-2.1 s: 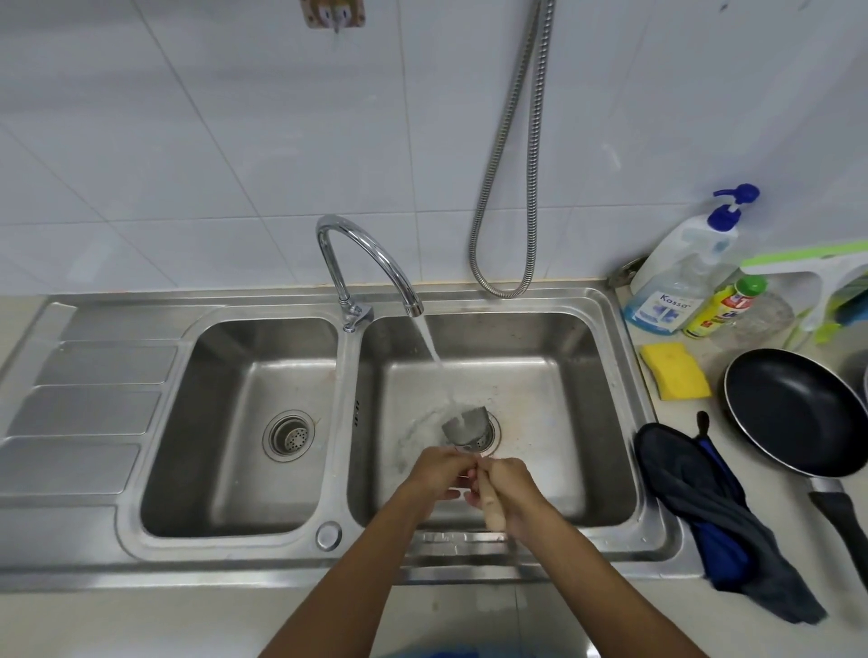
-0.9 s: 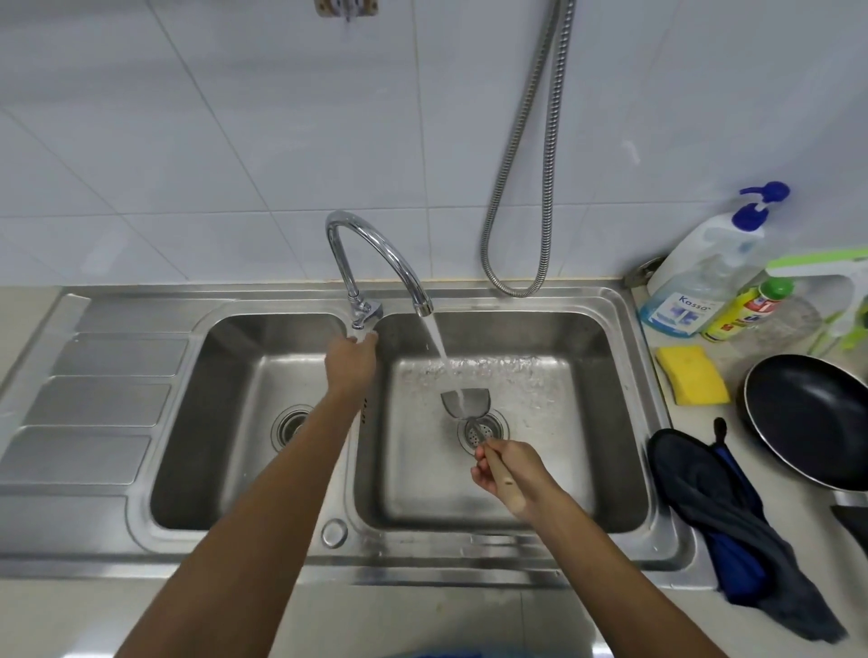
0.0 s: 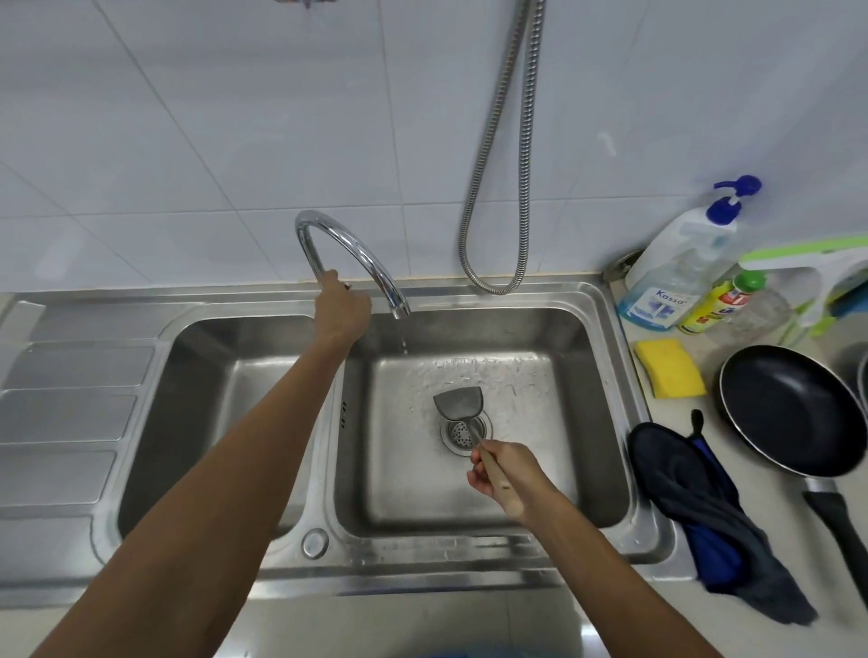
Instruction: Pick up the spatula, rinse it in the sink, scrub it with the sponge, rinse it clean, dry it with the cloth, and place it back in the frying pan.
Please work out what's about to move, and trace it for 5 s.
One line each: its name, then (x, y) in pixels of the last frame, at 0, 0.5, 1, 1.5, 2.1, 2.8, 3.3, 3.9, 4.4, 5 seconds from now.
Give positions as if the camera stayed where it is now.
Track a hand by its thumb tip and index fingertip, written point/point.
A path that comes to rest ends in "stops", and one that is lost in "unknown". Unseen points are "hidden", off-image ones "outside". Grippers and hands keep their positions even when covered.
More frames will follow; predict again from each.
metal spatula with wooden handle: (479, 442) (487, 426) (483, 429) (521, 437) (509, 429) (500, 428) (508, 426) (505, 446) (502, 441) (519, 434)
dark grey and blue cloth: (709, 513) (709, 513) (709, 513) (703, 500) (513, 344) (519, 437) (600, 378) (561, 392) (540, 390) (573, 374)
left hand: (358, 297)/(336, 274) (452, 390)/(443, 404) (495, 436)/(498, 439) (528, 445)/(528, 453) (518, 431)/(524, 449) (501, 431)/(514, 449) (508, 442)/(523, 451) (519, 452)/(492, 458) (509, 442)/(483, 440) (534, 435)/(503, 435)
right hand: (482, 447)/(471, 454) (485, 436)/(482, 427) (574, 447)/(573, 428) (689, 521)/(696, 490) (509, 351)/(513, 337) (506, 414)/(497, 404) (610, 314)/(606, 327) (544, 333)/(542, 342) (524, 397)/(531, 385) (575, 315)/(573, 318)

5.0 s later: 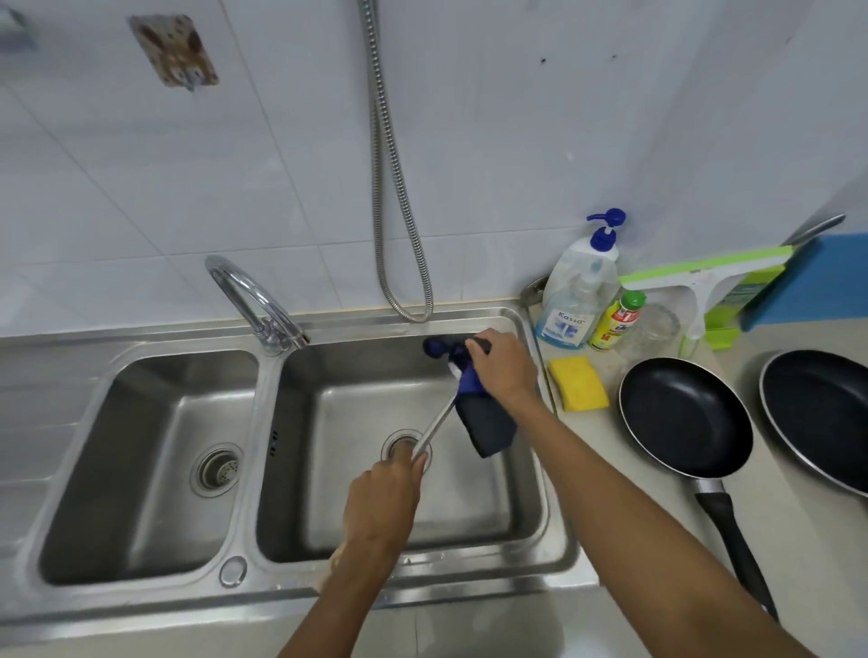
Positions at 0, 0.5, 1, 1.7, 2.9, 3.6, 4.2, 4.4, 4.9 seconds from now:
metal spatula with wooden handle: (416, 452) (395, 420) (419, 427) (449, 474) outside outside outside outside outside
dark grey and blue cloth: (476, 393) (436, 429) (593, 477) (622, 494) (622, 494) hidden hidden hidden hidden
left hand: (425, 451)/(406, 454) (401, 417)/(392, 444) (416, 416)/(430, 426) (450, 464)/(449, 466) outside outside outside outside outside
right hand: (475, 339)/(477, 342) (427, 405)/(429, 399) (597, 460)/(604, 453) (481, 554)/(470, 495) outside outside outside outside outside

